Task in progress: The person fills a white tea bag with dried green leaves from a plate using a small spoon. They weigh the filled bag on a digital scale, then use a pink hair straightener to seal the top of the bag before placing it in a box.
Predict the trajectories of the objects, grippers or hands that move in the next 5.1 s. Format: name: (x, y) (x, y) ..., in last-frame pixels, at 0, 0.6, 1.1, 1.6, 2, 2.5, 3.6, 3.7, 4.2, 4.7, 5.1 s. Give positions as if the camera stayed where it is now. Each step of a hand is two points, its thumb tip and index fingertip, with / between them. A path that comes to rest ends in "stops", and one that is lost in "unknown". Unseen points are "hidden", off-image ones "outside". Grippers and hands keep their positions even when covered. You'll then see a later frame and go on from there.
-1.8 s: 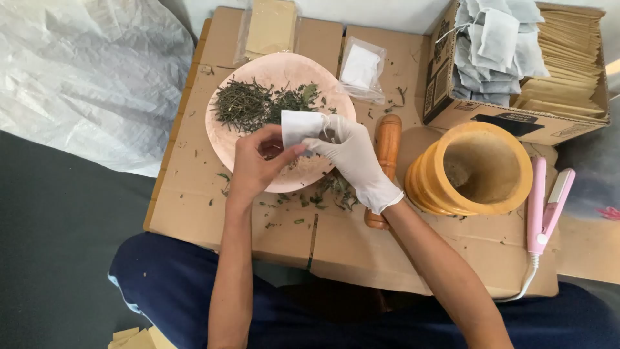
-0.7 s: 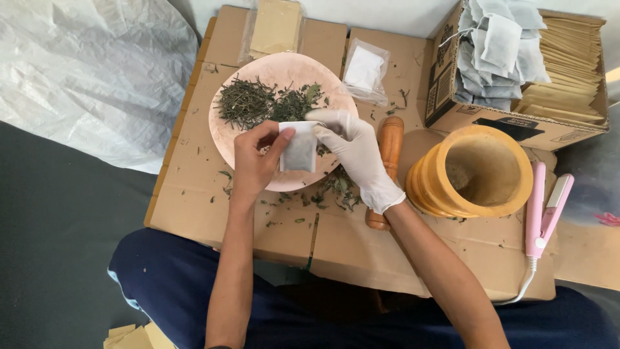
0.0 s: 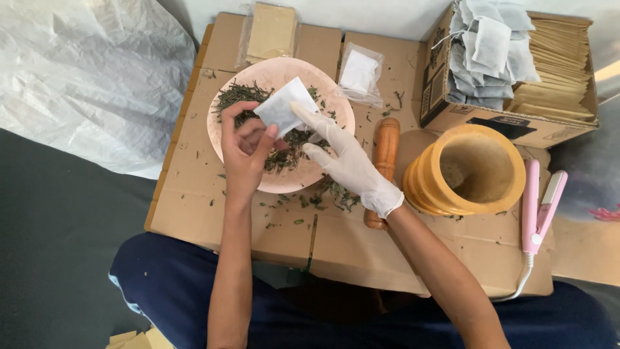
filled white tea bag: (287, 107) (354, 122) outside (557, 134) (546, 138) (544, 147) (533, 148) (532, 149) (528, 156) (535, 154) (535, 154)
left hand: (275, 127)/(255, 105) (341, 164)/(331, 120) outside (565, 189)/(543, 144) (566, 196)/(538, 151) (561, 193)/(533, 149) (555, 199)/(525, 153) (555, 200)/(525, 156) (564, 197)/(530, 150) stops
right hand: (299, 143)/(295, 106) (359, 198)/(373, 127) outside (565, 171)/(568, 142) (557, 177)/(553, 144) (562, 182)/(554, 159) (532, 189)/(539, 156) (531, 189)/(539, 155) (528, 187)/(532, 152) (542, 181)/(554, 147) (541, 181)/(552, 148)

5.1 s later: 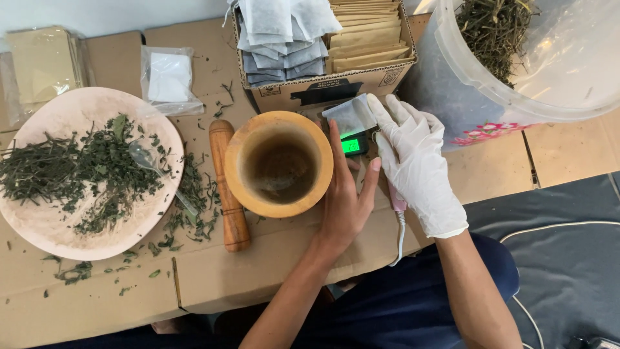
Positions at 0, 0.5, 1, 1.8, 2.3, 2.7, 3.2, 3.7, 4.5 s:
filled white tea bag: (350, 116) (350, 116) (348, 114) (382, 128) (361, 122) (291, 15) outside outside hidden
left hand: (377, 160)/(328, 117) (378, 160)/(331, 118) (377, 161)/(332, 118) (392, 185)/(385, 143) (354, 198)/(360, 133) (269, 111)/(293, 22) outside outside (148, 122)/(143, 103)
right hand: (378, 136)/(370, 101) (389, 132)/(370, 120) (395, 147)/(371, 131) (434, 133)/(411, 127) (394, 141)/(393, 117) (356, 75)/(342, 21) outside outside (170, 108)/(158, 73)

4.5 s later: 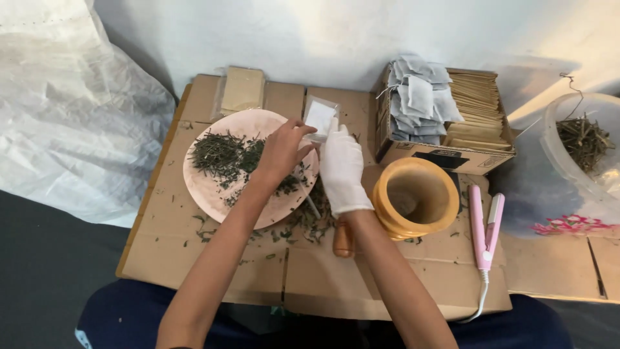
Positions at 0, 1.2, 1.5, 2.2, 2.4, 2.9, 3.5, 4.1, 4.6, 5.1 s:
open white tea bag: hidden hidden hidden (314, 132) (290, 156) (266, 173) (276, 186) (277, 173) (265, 177) (273, 186)
clear plastic packet of empty tea bags: (321, 118) (334, 125) (334, 126) (336, 124) (332, 129) (319, 131) stops
left hand: (311, 146)/(315, 133) (318, 147)/(319, 153) (325, 136)/(324, 141) (304, 131)/(304, 133) (273, 147)/(280, 146) (262, 186)/(239, 174) (278, 186)/(271, 185) (271, 183)/(271, 180) (269, 191)/(259, 192) (288, 195)/(273, 162)
right hand: (330, 141)/(335, 118) (337, 139)/(334, 145) (339, 144)/(335, 145) (329, 143)/(340, 143) (315, 151)/(326, 146) (275, 184)/(278, 177) (268, 191)/(274, 188) (277, 182)/(281, 176) (285, 186)/(281, 186) (285, 185)/(283, 178)

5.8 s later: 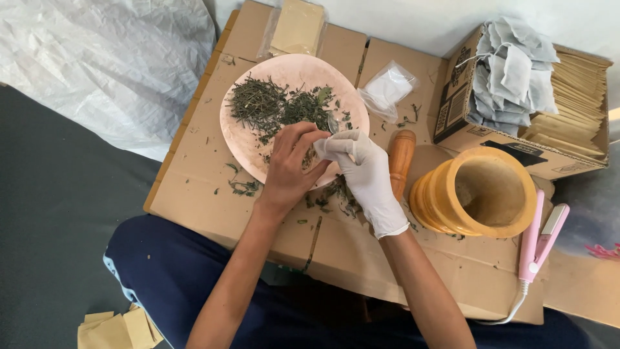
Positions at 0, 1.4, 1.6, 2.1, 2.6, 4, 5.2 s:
open white tea bag: (324, 148) (313, 148) (313, 153) (311, 149) (306, 147) (281, 140) (279, 139)
clear plastic spoon: hidden hidden hidden hidden hidden (333, 118) (321, 107)
left hand: (329, 157)/(328, 134) (328, 154)/(321, 135) (336, 161)/(325, 136) (327, 152)/(323, 137) (315, 150)/(310, 139) (292, 147)/(280, 130) (292, 147)/(277, 128)
right hand: (329, 147)/(324, 146) (323, 152)/(321, 143) (327, 148)/(326, 147) (329, 147)/(324, 148) (336, 143)/(318, 140) (349, 133)/(348, 122) (354, 106)/(339, 108)

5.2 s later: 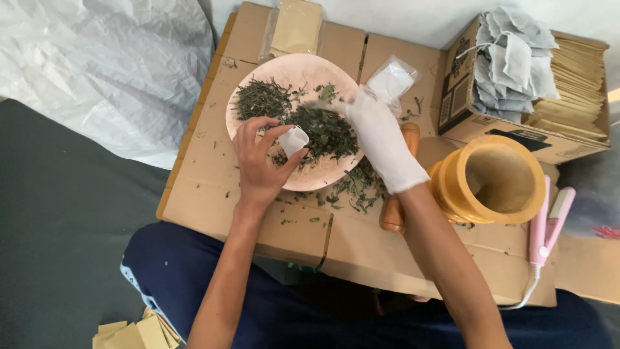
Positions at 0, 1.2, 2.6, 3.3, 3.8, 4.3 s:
open white tea bag: (294, 141) (296, 143) (302, 130) (297, 127) (303, 132) (299, 125)
clear plastic spoon: (331, 107) (360, 128) (353, 129) (352, 124) (354, 146) (335, 129)
left hand: (307, 148)/(292, 130) (304, 156)/(296, 130) (311, 139)/(300, 121) (309, 136)/(295, 118) (310, 145)/(301, 124) (308, 132)/(293, 115)
right hand: (365, 104)/(350, 107) (375, 133)/(364, 123) (376, 133)/(360, 129) (372, 139)/(359, 135) (363, 136)/(354, 136) (373, 124)/(359, 124)

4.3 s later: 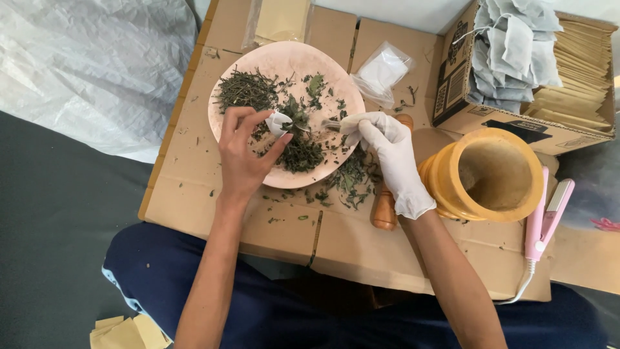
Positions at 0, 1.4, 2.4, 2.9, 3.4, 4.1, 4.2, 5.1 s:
clear plastic spoon: (318, 127) (309, 124) (314, 138) (324, 124) (326, 120) (304, 123) (315, 113) hidden
right hand: (358, 120)/(344, 120) (345, 138)/(334, 135) (333, 140)/(324, 132) (350, 124)/(340, 116) (354, 121)/(342, 113) (331, 141)/(324, 129) (340, 134)/(333, 124) (305, 148)/(291, 124)

